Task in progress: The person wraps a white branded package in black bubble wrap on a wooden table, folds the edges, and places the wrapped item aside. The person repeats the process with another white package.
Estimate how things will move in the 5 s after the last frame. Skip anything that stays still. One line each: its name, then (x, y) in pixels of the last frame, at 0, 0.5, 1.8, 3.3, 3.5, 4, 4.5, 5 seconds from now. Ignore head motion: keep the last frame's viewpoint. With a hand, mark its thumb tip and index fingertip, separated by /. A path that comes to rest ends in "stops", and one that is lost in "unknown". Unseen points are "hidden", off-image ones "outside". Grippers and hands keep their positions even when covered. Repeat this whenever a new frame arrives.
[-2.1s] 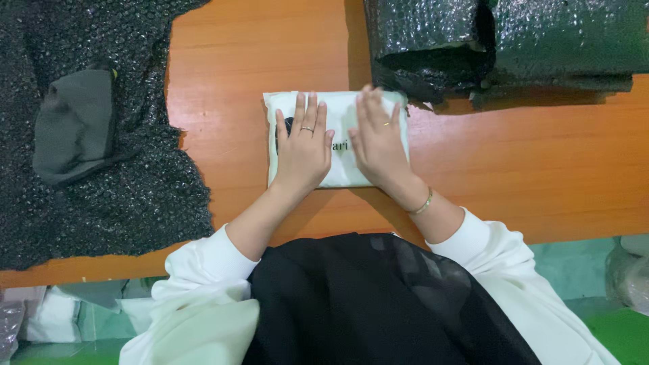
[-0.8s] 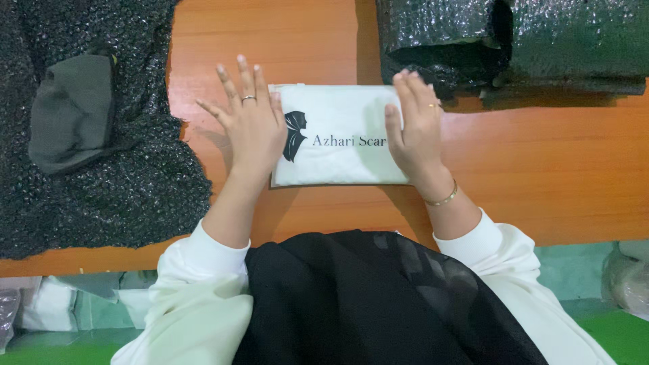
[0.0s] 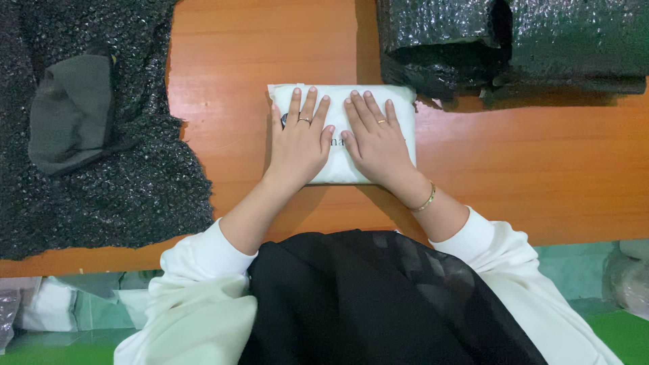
left hand: (331, 128)/(325, 99) (290, 110)/(272, 84) (340, 140)/(340, 107) (338, 142)/(338, 111) (339, 142)/(338, 110) (295, 100)/(276, 67) (338, 140)/(337, 108) (278, 105)/(263, 96)
right hand: (345, 135)/(349, 102) (383, 118)/(400, 95) (343, 143)/(347, 107) (346, 140)/(354, 104) (348, 139)/(356, 104) (384, 105)/(399, 73) (343, 137)/(351, 102) (399, 105)/(415, 89)

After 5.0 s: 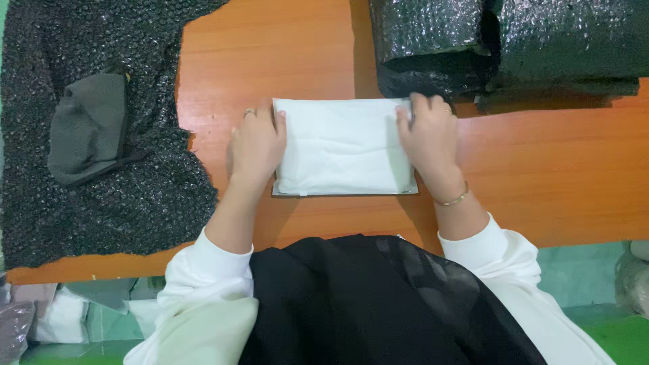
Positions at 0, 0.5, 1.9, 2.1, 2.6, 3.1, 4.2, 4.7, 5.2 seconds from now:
white Azhari Scarves package: (345, 146) (349, 108) (342, 132) (342, 132) (342, 132) (342, 132) (342, 132) (343, 137) (341, 141)
left hand: (281, 116)/(266, 107) (246, 99)/(259, 99) (339, 139)/(329, 105) (337, 137)/(325, 105) (333, 135)/(331, 106) (333, 134)/(330, 105) (341, 140)/(338, 111) (324, 130)/(302, 107) (334, 136)/(327, 109)
right hand: (397, 114)/(413, 98) (427, 112)/(464, 84) (346, 141)/(352, 107) (351, 133)/(366, 93) (350, 132)/(361, 93) (348, 139)/(356, 104) (349, 139)/(354, 105) (372, 120)/(386, 85) (348, 142)/(359, 106)

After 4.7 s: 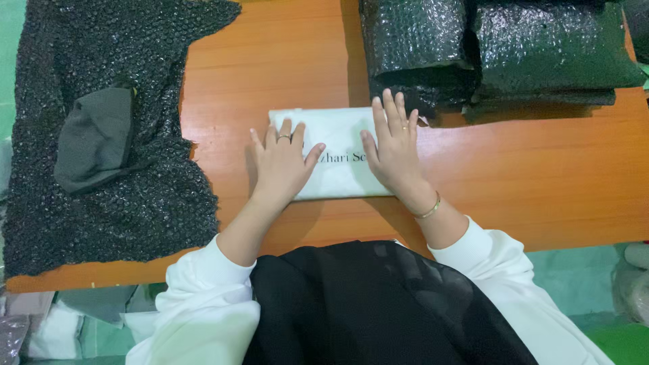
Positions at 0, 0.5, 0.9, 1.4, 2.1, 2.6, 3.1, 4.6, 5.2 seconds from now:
white Azhari Scarves package: (339, 153) (335, 162) (335, 162) (335, 162) (335, 162) (335, 162) (335, 162) (335, 162) (358, 193)
black bubble wrap sheet: (112, 140) (112, 140) (112, 140) (112, 140) (112, 140) (55, 208) (74, 196) (268, 130) (268, 150)
gray fabric cap with yellow lining: (95, 140) (95, 140) (95, 140) (95, 140) (95, 140) (88, 148) (41, 180) (86, 146) (86, 146)
left hand: (319, 146)/(299, 125) (329, 152)/(322, 126) (328, 150)/(324, 122) (330, 154)/(326, 128) (181, 177)/(159, 159) (89, 170)/(60, 168) outside (259, 152)/(247, 131) (255, 144)/(240, 117)
right hand: (365, 135)/(377, 103) (343, 157)/(352, 124) (343, 153)/(350, 120) (339, 158)/(341, 126) (325, 149)/(334, 131) (142, 165)/(128, 159) (123, 140)/(126, 134) (306, 128)/(307, 116) (334, 153)/(344, 145)

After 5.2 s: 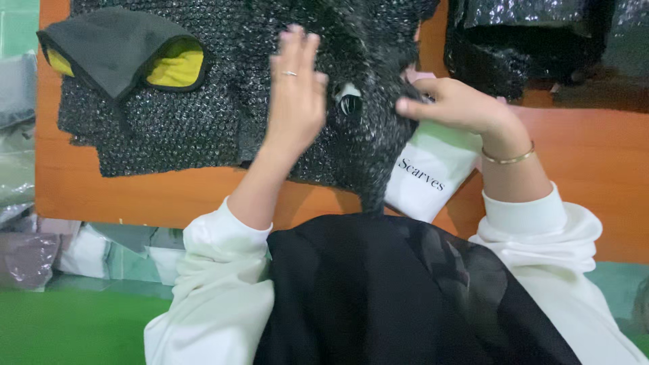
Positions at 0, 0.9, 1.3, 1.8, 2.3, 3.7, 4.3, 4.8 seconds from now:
white Azhari Scarves package: (414, 152) (591, 115) (421, 122) (456, 201) (452, 165) (438, 148) (408, 132) (389, 145)
black bubble wrap sheet: (340, 86) (342, 95) (338, 105) (345, 109) (346, 124) (381, 151) (380, 145) (352, 148)
left hand: (320, 78)/(307, 42) (334, 121)/(308, 76) (326, 135)/(310, 84) (338, 108)/(305, 86) (346, 162)/(343, 103) (315, 116)/(300, 69) (309, 102)/(303, 57) (265, 135)/(239, 102)
right hand: (407, 103)/(413, 95) (528, 133)/(524, 123) (416, 63)/(408, 78) (458, 166)/(462, 182) (460, 133)/(461, 141) (462, 133)/(455, 122) (426, 122)/(441, 94) (410, 132)/(416, 108)

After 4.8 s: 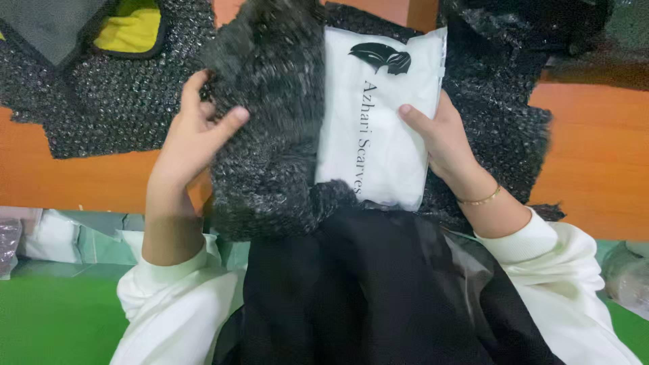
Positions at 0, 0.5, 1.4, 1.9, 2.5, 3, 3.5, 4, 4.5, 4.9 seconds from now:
white Azhari Scarves package: (380, 119) (386, 135) (343, 98) stops
black bubble wrap sheet: (340, 122) (404, 102) (393, 102) (401, 99) (392, 93) (394, 92) (347, 101) (335, 96) (328, 99) (332, 55)
left hand: (238, 110)/(206, 69) (352, 91)/(370, 62) (356, 130)/(354, 61) (355, 132)/(352, 62) (357, 128)/(352, 58) (356, 128)/(351, 59) (349, 127)/(345, 66) (351, 130)/(348, 68) (273, 120)/(262, 118) (333, 143)/(326, 101)
right hand: (403, 104)/(411, 76) (400, 100)/(418, 66) (481, 71)/(504, 73) unknown

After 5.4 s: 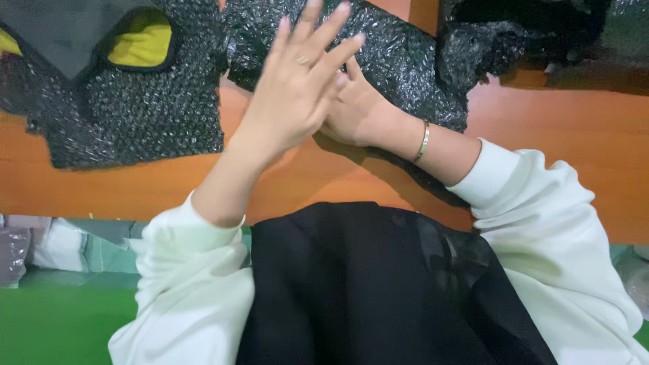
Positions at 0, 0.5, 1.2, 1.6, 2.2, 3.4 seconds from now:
white Azhari Scarves package: (362, 108) (362, 108) (362, 108) (362, 108) (362, 108) (443, 61)
black bubble wrap sheet: (350, 66) (354, 79) (360, 86) (333, 68) (329, 62) (378, 46)
left hand: (331, 78)/(344, 40) (336, 64)/(323, 16) (340, 78)/(318, 12) (342, 92)/(316, 12) (366, 140)/(393, 110) (302, 73)/(321, 50)
right hand: (314, 120)/(293, 84) (407, 145)/(431, 88) (457, 146)/(469, 108) (364, 74)/(371, 52) (360, 83)/(362, 62) outside

